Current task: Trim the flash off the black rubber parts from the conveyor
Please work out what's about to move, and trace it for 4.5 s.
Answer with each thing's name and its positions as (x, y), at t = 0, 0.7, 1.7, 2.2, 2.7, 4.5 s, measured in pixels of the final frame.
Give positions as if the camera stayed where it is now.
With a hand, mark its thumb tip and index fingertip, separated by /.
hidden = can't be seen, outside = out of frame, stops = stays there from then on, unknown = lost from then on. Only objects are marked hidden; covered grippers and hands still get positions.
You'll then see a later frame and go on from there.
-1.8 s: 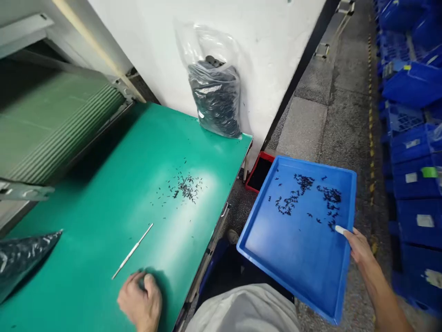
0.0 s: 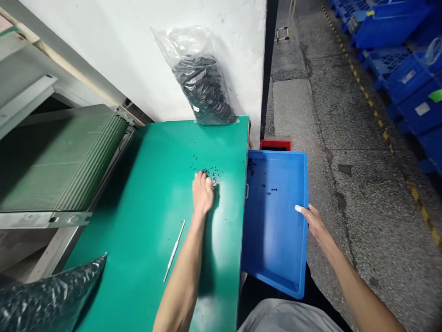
blue plastic tray: (273, 219) (275, 220) (282, 206) (289, 207) (288, 207) (292, 207)
pile of black rubber trimmings: (209, 176) (253, 168) (261, 167) (267, 163) (263, 167) (265, 166)
left hand: (210, 179)/(207, 174) (201, 160)/(193, 156) (258, 195)/(252, 182) (266, 174)/(259, 165) (187, 139)/(183, 138) (195, 160)/(189, 155)
right hand: (296, 207)/(296, 204) (300, 210)/(300, 207) (310, 202)/(309, 200) (317, 199)/(316, 197) (316, 200)/(317, 197) (320, 201)/(321, 198)

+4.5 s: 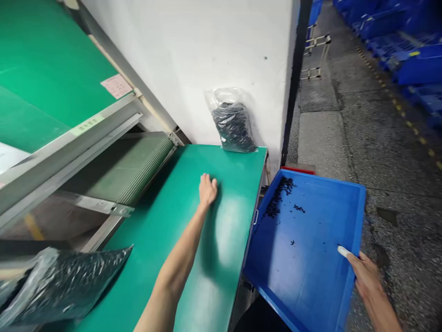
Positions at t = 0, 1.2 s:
blue plastic tray: (304, 246) (343, 296)
pile of black rubber trimmings: (280, 196) (307, 222)
left hand: (215, 181)/(211, 176) (252, 179)/(253, 178)
right hand: (337, 248)/(340, 244) (383, 269)/(384, 266)

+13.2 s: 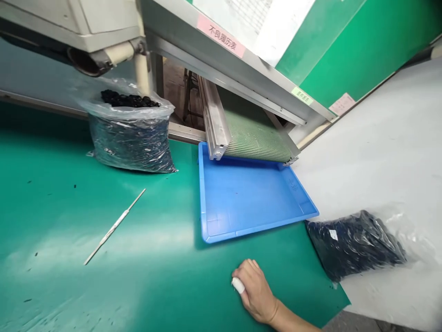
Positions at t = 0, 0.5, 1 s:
right hand: (239, 281)/(233, 281) (239, 282)/(233, 279) (247, 273)/(241, 272)

